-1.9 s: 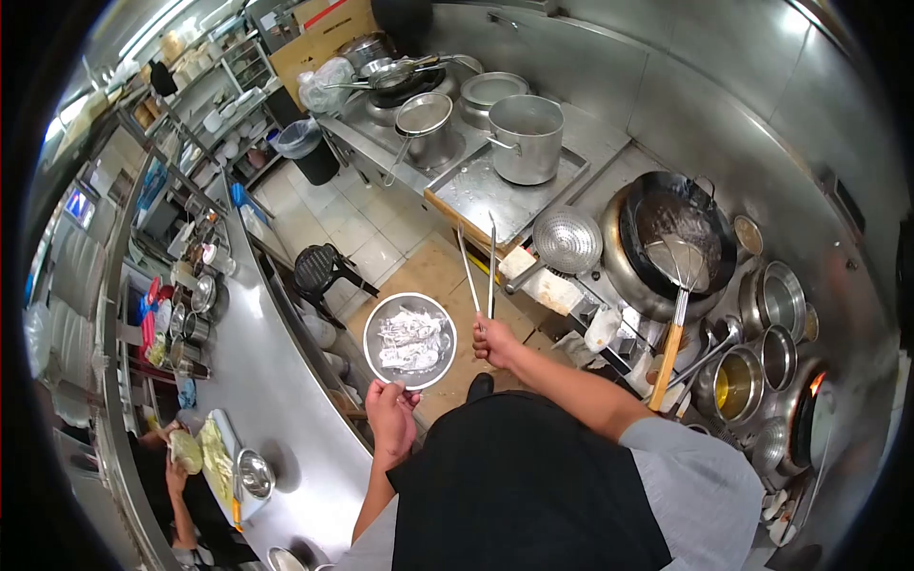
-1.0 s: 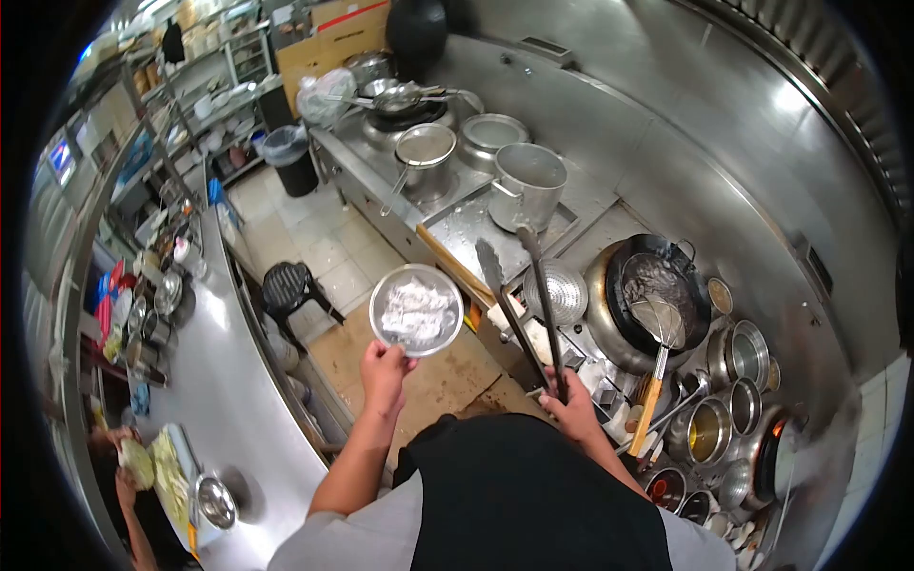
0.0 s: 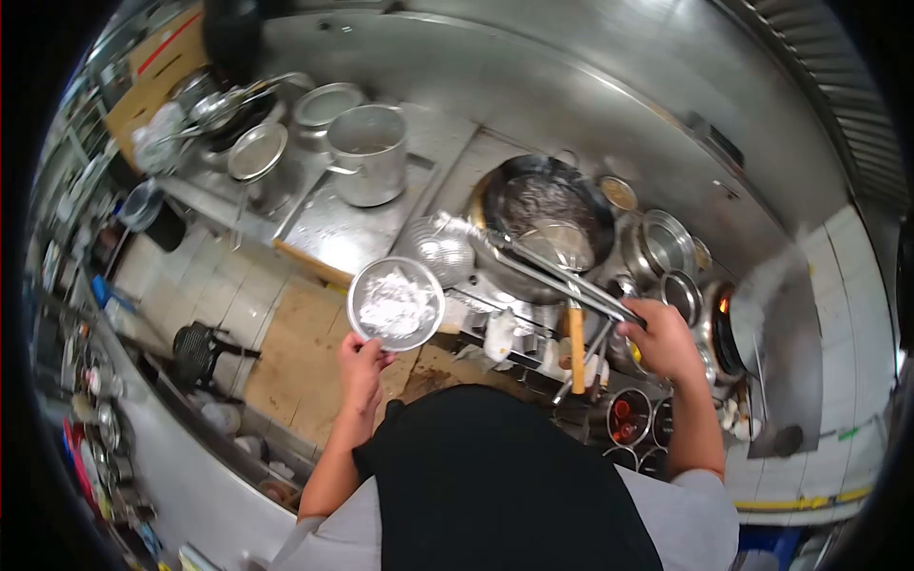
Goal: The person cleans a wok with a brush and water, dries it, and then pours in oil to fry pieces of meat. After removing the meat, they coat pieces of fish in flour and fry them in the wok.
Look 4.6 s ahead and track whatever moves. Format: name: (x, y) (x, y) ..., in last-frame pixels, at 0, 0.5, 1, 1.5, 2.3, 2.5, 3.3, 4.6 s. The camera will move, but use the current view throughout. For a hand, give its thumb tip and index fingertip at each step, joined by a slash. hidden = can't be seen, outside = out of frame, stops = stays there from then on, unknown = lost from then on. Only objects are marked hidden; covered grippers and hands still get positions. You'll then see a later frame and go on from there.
shallow steel bowl with flour: (396, 304) (382, 318) (397, 301) (414, 311) (362, 328) (350, 314) (398, 331) (391, 306)
long metal tongs: (550, 274) (583, 227) (504, 313) (538, 288) (560, 158) (508, 230) (555, 250) (461, 315)
flour-coated fish piece: (454, 226) (550, 200) (546, 206) (546, 206) hidden hidden hidden hidden
left hand: (379, 338)/(373, 342) (365, 351)/(361, 352) (381, 337)/(375, 343) (396, 345)/(388, 348) (352, 365)/(347, 368) (341, 350)/(338, 357) (379, 361)/(371, 364) (369, 335)/(360, 342)
right hand: (623, 327)/(626, 302) (600, 266)/(610, 264) (576, 362)/(574, 341) (608, 344)/(604, 331) (592, 222)/(600, 214) (587, 291)/(586, 261) (598, 292)/(604, 279) (551, 345)/(546, 315)

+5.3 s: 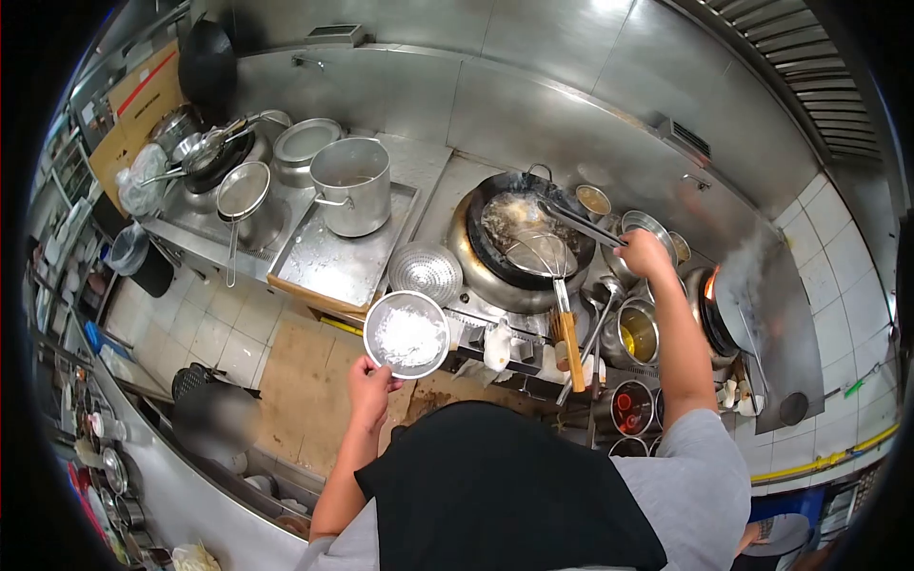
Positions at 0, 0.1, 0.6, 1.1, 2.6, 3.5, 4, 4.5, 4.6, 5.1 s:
shallow steel bowl with flour: (407, 334) (403, 337) (397, 334) (403, 313) (381, 312) (380, 348) (308, 397) (267, 399) (263, 401) (214, 441)
long metal tongs: (583, 223) (580, 223) (561, 191) (489, 317) (495, 321) (533, 225) (544, 201) (361, 295) (344, 295) (305, 262)
left hand: (390, 366)/(381, 367) (387, 369)/(379, 371) (382, 368)/(376, 372) (381, 345)/(373, 350) (365, 343)/(357, 347) (362, 375)/(358, 376) (292, 429)/(290, 431) (254, 438)/(251, 438) (252, 439)/(250, 442) (214, 468)/(213, 473)
right hand: (618, 252)/(624, 239) (615, 247)/(620, 239) (594, 227)/(604, 220) (568, 332)/(557, 304) (574, 347)/(562, 308) (551, 246)/(558, 258) (548, 236)/(553, 251) (376, 343)/(380, 341) (361, 338)/(366, 329) (296, 302)/(310, 278)

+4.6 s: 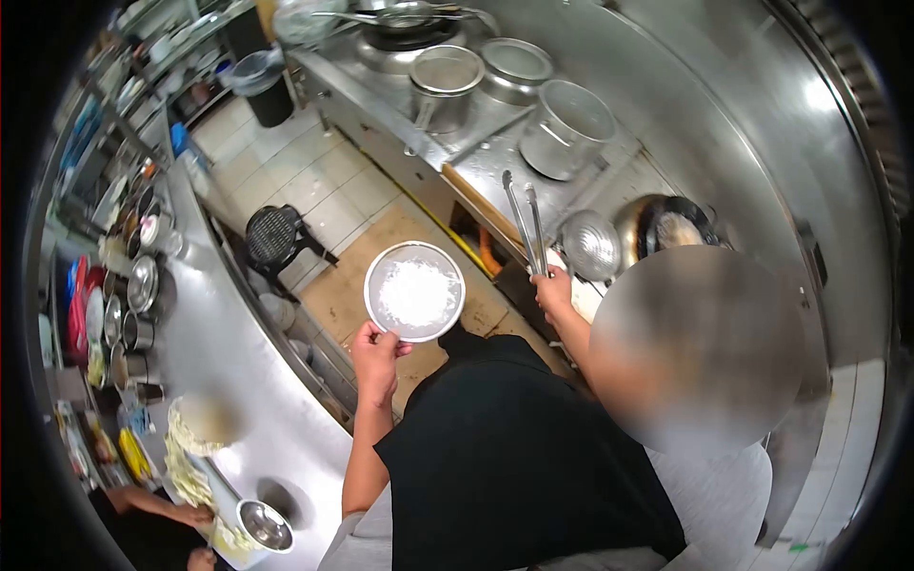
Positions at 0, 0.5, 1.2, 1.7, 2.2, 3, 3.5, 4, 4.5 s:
shallow steel bowl with flour: (414, 291) (320, 307) (314, 395) (304, 449) (253, 460) stops
long metal tongs: (527, 226) (491, 172) (489, 185) stops
left hand: (393, 330)/(390, 332) (315, 341)/(311, 347) (330, 422)/(326, 421) (328, 475)/(325, 477) (333, 452)/(335, 447) (480, 461)/(479, 466) (491, 444)/(489, 447) (565, 372)/(558, 370) (557, 373)/(553, 366)
right hand: (535, 275)/(541, 269) (472, 206)/(494, 190) (332, 269)/(310, 234) (397, 372)/(374, 342) (487, 373)/(481, 355) (578, 401)/(573, 392) (576, 372)/(572, 370) (590, 358)/(576, 357) (596, 364)/(579, 362)

